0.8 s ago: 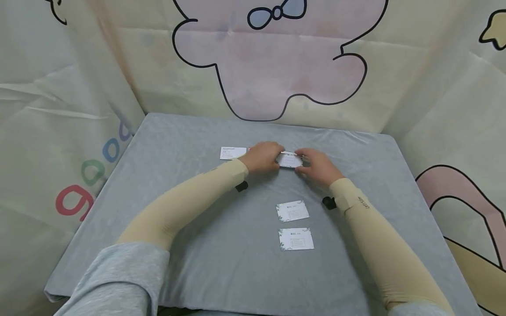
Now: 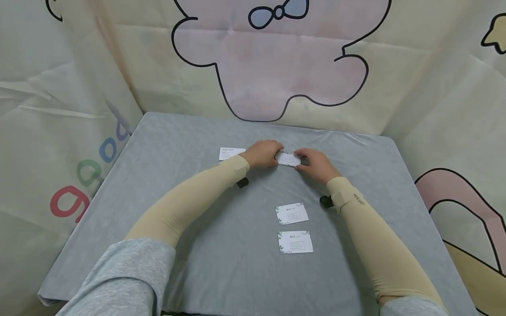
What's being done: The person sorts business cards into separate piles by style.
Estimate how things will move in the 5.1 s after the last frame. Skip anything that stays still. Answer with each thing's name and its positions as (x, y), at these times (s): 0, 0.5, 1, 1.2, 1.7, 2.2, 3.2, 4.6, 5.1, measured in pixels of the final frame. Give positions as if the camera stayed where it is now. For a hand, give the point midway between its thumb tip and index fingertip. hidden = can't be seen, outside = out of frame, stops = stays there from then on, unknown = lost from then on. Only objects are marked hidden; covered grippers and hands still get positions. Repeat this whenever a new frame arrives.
white business card with green leaf border: (292, 213) (292, 213) (292, 213) (292, 213) (293, 211) (293, 212) (289, 183) (288, 160) (288, 159)
left hand: (284, 155) (284, 156) (284, 202) (285, 212) (283, 213) (284, 217) (283, 182) (285, 155) (284, 155)
right hand: (299, 160) (300, 161) (301, 199) (301, 212) (301, 212) (301, 213) (300, 185) (301, 160) (299, 159)

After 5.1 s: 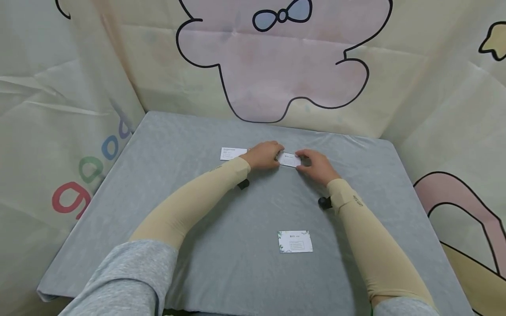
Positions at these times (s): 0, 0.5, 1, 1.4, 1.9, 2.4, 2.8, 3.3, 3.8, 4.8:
white business card with green leaf border: (295, 241) (295, 241) (295, 241) (297, 241) (297, 244) (296, 244) (296, 243) (295, 239) (291, 188) (290, 160)
left hand: (285, 156) (285, 162) (290, 237) (290, 246) (288, 246) (286, 247) (287, 246) (287, 239) (284, 185) (287, 156)
right hand: (300, 160) (303, 168) (306, 233) (307, 246) (307, 247) (306, 248) (306, 248) (306, 243) (301, 190) (301, 161)

